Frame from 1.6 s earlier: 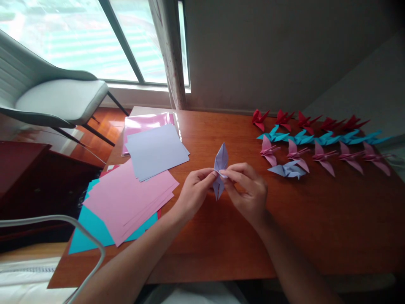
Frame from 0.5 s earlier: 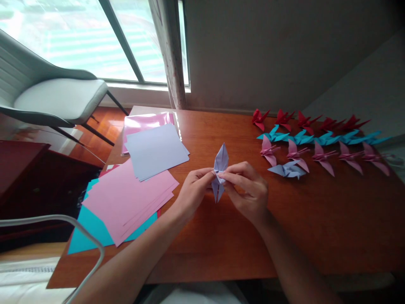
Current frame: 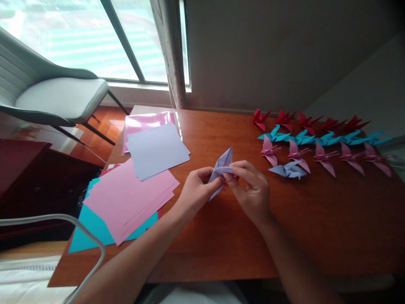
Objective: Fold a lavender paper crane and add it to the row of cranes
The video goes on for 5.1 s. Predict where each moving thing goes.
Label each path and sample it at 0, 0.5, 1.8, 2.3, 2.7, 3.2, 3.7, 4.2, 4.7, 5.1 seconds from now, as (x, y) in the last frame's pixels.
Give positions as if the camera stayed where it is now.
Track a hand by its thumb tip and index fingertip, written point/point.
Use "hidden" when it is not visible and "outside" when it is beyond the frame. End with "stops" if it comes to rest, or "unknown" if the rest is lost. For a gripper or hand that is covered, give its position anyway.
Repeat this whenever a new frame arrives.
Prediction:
folded lavender paper: (221, 171) (220, 170) (220, 171) (218, 168) (213, 162) (214, 163) (220, 165) stops
left hand: (233, 179)/(227, 182) (227, 179)/(224, 182) (224, 172)/(229, 179) (222, 169)/(228, 174) (214, 165)/(219, 170) (219, 166)/(222, 168) (227, 170)/(230, 171) (228, 172)/(231, 174) (228, 173)/(231, 174) (226, 172)/(225, 173)
right hand: (227, 174)/(223, 175) (226, 178)/(219, 175) (227, 177)/(219, 172) (225, 179)/(217, 177) (224, 180)/(213, 178) (227, 178)/(217, 175) (230, 169)/(227, 169) (229, 167)/(229, 165) (226, 168)/(225, 171) (226, 169)/(225, 173)

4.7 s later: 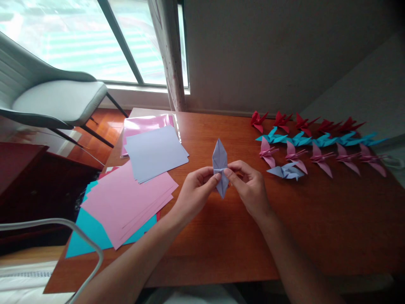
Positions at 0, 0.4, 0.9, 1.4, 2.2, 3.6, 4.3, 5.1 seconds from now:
folded lavender paper: (220, 168) (220, 169) (221, 172) (221, 173) (227, 169) (230, 163) (235, 164) (226, 169)
left hand: (227, 175)/(230, 176) (225, 174)/(224, 175) (224, 174)/(221, 179) (224, 176)/(220, 183) (230, 177)/(226, 184) (235, 182)/(229, 187) (230, 181)/(229, 188) (229, 177)/(228, 179)
right hand: (225, 170)/(224, 173) (225, 171)/(224, 175) (224, 173)/(224, 177) (224, 175)/(226, 180) (228, 171)/(232, 176) (232, 165)/(233, 169) (233, 174)/(227, 164) (228, 174)/(230, 172)

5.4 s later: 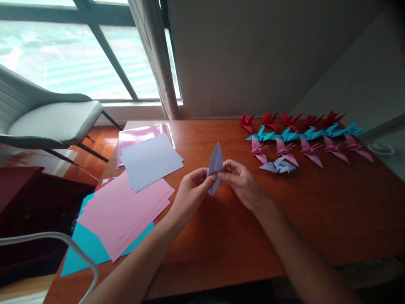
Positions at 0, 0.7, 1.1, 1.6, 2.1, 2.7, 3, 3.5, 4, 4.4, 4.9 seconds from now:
folded lavender paper: (215, 168) (215, 172) (216, 173) (216, 173) (217, 174) (217, 177) (217, 175) (217, 175) (217, 177) (216, 181) (215, 183)
left hand: (221, 175)/(223, 176) (222, 176)/(226, 177) (221, 177)/(227, 179) (220, 176)/(226, 182) (221, 177)/(226, 185) (220, 177)/(225, 184) (220, 178)/(225, 185) (219, 178)/(225, 186) (219, 177)/(225, 186) (217, 177)/(224, 184) (217, 176)/(224, 182)
right hand: (217, 174)/(221, 172) (214, 176)/(207, 171) stops

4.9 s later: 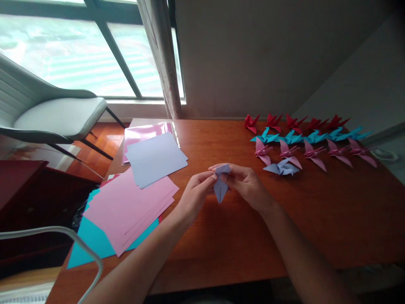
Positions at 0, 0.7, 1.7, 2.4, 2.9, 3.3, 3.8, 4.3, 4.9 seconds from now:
folded lavender paper: (221, 182) (221, 183) (222, 183) (221, 184) (218, 171) stops
right hand: (221, 176)/(212, 171) (221, 176)/(212, 171) (221, 176)/(212, 169) (227, 172)/(214, 171) (229, 166)/(215, 167) (221, 175)/(216, 169) stops

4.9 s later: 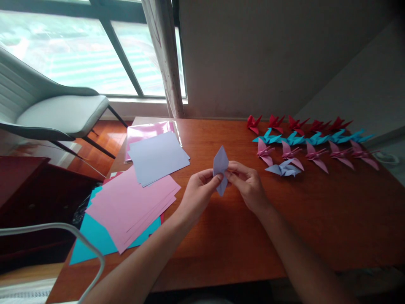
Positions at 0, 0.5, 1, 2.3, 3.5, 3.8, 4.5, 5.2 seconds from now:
folded lavender paper: (221, 170) (223, 172) (220, 181) (220, 177) (221, 179) stops
left hand: (229, 174)/(232, 174) (230, 177)/(235, 179) (225, 173)/(230, 177) (228, 174)/(229, 172) (222, 169)/(230, 171) (227, 171)/(230, 172) stops
right hand: (224, 172)/(218, 169) (227, 170)/(222, 162) (228, 176)/(222, 172) (224, 172)/(222, 168) (226, 171)/(224, 168) (229, 169)/(227, 169) (228, 170)/(227, 170) (228, 171)/(228, 173)

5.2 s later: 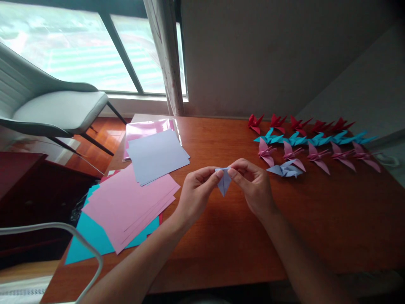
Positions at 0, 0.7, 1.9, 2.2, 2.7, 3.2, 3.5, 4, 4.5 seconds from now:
folded lavender paper: (223, 180) (224, 181) (224, 180) (224, 180) (223, 183) (222, 186) (222, 186) (229, 179) (231, 187)
left hand: (226, 172)/(228, 180) (227, 172)/(228, 180) (226, 172)/(229, 179) (227, 172)/(229, 179) (225, 171)/(226, 181) (225, 174)/(226, 186) (226, 175)/(226, 186) (234, 177)/(234, 187) (240, 186)/(234, 197)

